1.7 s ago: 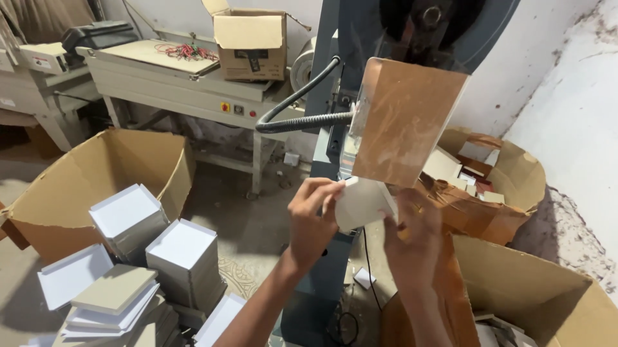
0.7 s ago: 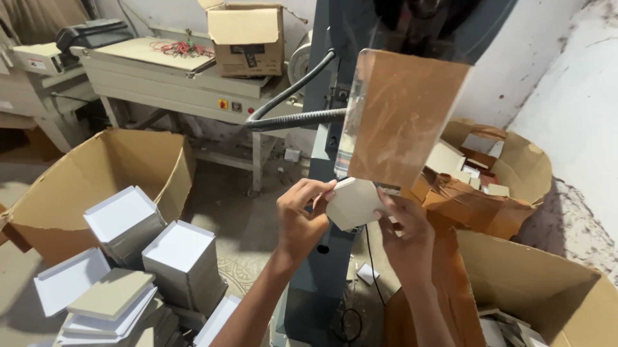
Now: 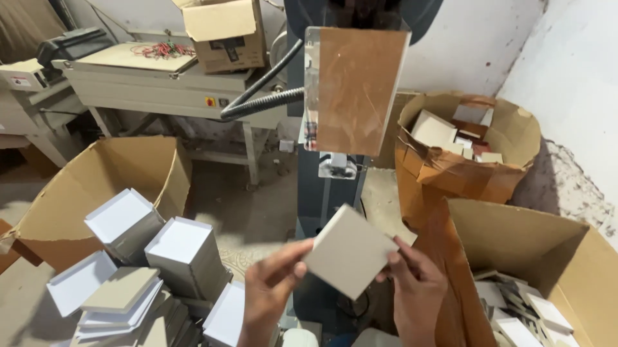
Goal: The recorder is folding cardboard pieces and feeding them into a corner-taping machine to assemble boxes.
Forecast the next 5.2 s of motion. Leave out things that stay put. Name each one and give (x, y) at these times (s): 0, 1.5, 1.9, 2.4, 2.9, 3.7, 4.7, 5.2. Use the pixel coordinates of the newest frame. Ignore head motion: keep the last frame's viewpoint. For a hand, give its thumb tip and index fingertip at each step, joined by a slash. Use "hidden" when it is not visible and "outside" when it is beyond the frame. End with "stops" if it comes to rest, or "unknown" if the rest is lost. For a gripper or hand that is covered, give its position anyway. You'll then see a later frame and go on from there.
grey and white cardboard box piece: (226, 314) (323, 300) (330, 175) (329, 172) (325, 174) (325, 172) (324, 173) (429, 240)
left hand: (305, 262)/(307, 240) (280, 302)/(278, 301) (301, 172)/(303, 156) (297, 170)/(309, 152) (298, 170)/(303, 157) (303, 164)/(305, 155) (298, 168)/(300, 158) (278, 276)/(269, 272)
right hand: (391, 251)/(394, 237) (365, 306)/(374, 273) (348, 186)/(359, 157) (354, 179)/(357, 156) (350, 177)/(351, 156) (352, 175)/(348, 154) (353, 176)/(352, 157) (470, 263)/(471, 258)

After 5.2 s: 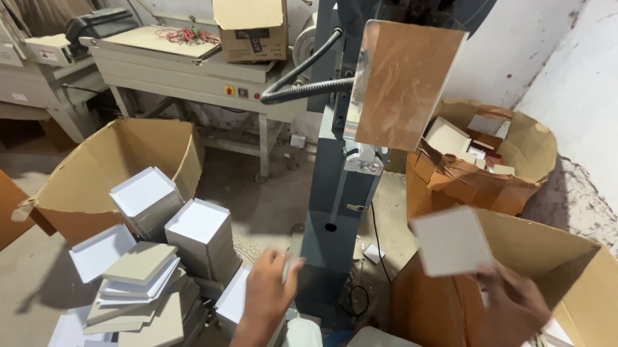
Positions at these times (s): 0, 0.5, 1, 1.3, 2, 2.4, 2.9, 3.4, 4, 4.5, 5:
grey and white cardboard box piece: (235, 294) (251, 284) (313, 272) (357, 226) (367, 156) (373, 156) (367, 155) (379, 153) (366, 155) stops
left hand: (299, 263)/(290, 258) (277, 305)/(268, 302) (293, 278)/(290, 278) (325, 210)/(328, 205) (346, 157)/(356, 139) (351, 162)/(361, 148) (340, 156)/(349, 143) (355, 161)/(366, 150) (344, 153)/(350, 142) (343, 151)/(351, 140) (344, 153)/(345, 144)
right hand: (490, 268)/(490, 263) (438, 292)/(450, 284) (369, 280)/(369, 261) (379, 239)/(385, 207) (387, 172)/(389, 153) (386, 176)/(390, 156) (387, 167)/(388, 150) (388, 175)/(393, 157) (383, 170)/(389, 153) (381, 164)/(390, 143) (382, 169)/(390, 152)

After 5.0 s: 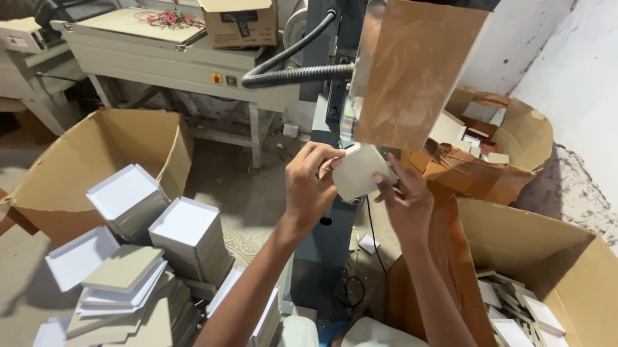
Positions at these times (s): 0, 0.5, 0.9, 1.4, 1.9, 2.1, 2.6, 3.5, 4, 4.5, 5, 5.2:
grey and white cardboard box piece: (361, 172) (479, 285) hidden hidden hidden hidden hidden hidden hidden hidden hidden hidden
grey and white cardboard box piece: (227, 291) (227, 291) (245, 297) (245, 300) (364, 231) (373, 183) (361, 175) (362, 174) (360, 176) (377, 180) (359, 178) (360, 177)
left hand: (338, 164)/(339, 155) (282, 313)/(274, 311) (270, 316)/(265, 317) (269, 319)/(266, 320) (335, 225)/(336, 218) (345, 176)/(349, 157) (340, 165)/(351, 149) (334, 169)/(347, 154) (329, 170)/(340, 155) (352, 185)/(367, 175) (329, 171)/(340, 156) (334, 174)/(341, 157)
right hand: (380, 179)/(388, 160) (514, 302)/(513, 311) (477, 303)/(499, 301) (426, 296)/(429, 282) (386, 244)/(392, 212) (389, 193)/(401, 165) (379, 181)/(385, 159) (383, 178)/(387, 161) (382, 179)/(385, 161) (386, 187)/(394, 163) (386, 180)/(388, 164) (391, 185)/(396, 169)

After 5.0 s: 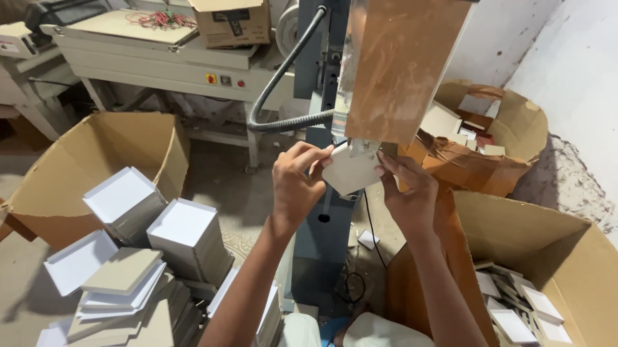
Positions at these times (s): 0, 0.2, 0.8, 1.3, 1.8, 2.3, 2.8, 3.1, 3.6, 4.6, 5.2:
grey and white cardboard box piece: (351, 169) (353, 168) (430, 250) hidden hidden hidden hidden hidden hidden hidden hidden
grey and white cardboard box piece: (225, 294) (225, 294) (225, 294) (245, 313) (361, 179) (355, 165) (354, 167) (353, 167) (354, 164) (352, 163) (412, 244)
left hand: (322, 162)/(331, 147) (327, 165)/(333, 148) (320, 270)/(317, 262) (268, 337)/(265, 325) (328, 172)/(332, 159) (328, 160)/(338, 144) (328, 160)/(335, 147) (328, 160)/(333, 147) (331, 156)/(339, 145) (328, 154)/(331, 146) (310, 264)/(306, 256)
right hand: (378, 170)/(380, 154) (383, 174)/(388, 159) (478, 272)/(477, 272) (449, 334)/(462, 327) (379, 197)/(388, 168) (379, 176)/(381, 159) (381, 171)/(383, 155) (379, 171)/(379, 158) (377, 168)/(384, 144) (375, 169)/(378, 150) (451, 264)/(450, 253)

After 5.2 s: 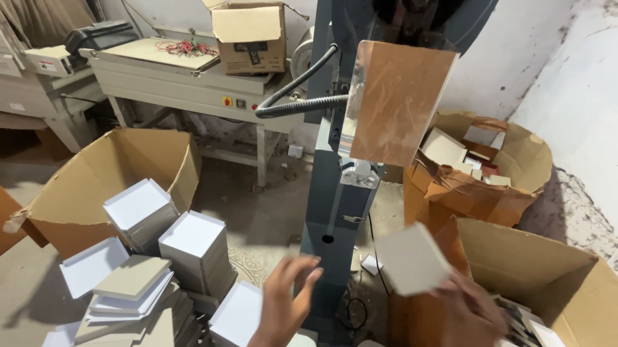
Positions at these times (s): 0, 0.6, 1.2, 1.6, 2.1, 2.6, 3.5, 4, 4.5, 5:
grey and white cardboard box piece: (238, 313) (245, 305) (351, 230) (358, 174) (367, 177) (360, 183) (353, 171) (362, 165) (354, 173) (364, 201)
left hand: (314, 274)/(310, 267) (268, 328)/(264, 325) (327, 224)/(326, 216) (334, 170)/(345, 152) (340, 178)/(360, 166) (336, 180)/(341, 166) (331, 169)/(340, 155) (336, 172)/(345, 159) (331, 172)/(337, 158) (334, 191)/(335, 185)

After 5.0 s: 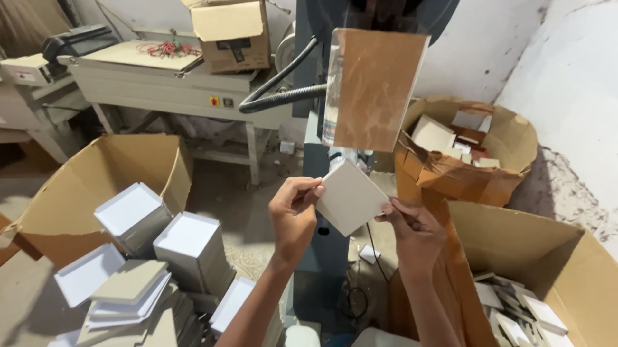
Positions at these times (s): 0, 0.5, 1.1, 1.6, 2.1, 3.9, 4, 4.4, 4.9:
grey and white cardboard box piece: (350, 197) (378, 264) (372, 232) (345, 169) (347, 170) hidden hidden hidden hidden
grey and white cardboard box piece: (234, 304) (234, 304) (234, 304) (234, 304) (234, 304) (234, 304) (234, 304) (245, 315) (343, 292)
left hand: (320, 188)/(320, 182) (342, 259)/(341, 242) (336, 235)/(342, 217) (320, 167)/(323, 151) (320, 172)/(324, 155) (366, 260)/(375, 250) (350, 293)/(356, 269) (265, 336)/(262, 333) (305, 294)/(303, 290)
right hand: (389, 208)/(392, 200) (422, 280)/(430, 275) (388, 246)/(404, 221) (366, 169)/(368, 155) (370, 176)/(375, 160) unknown

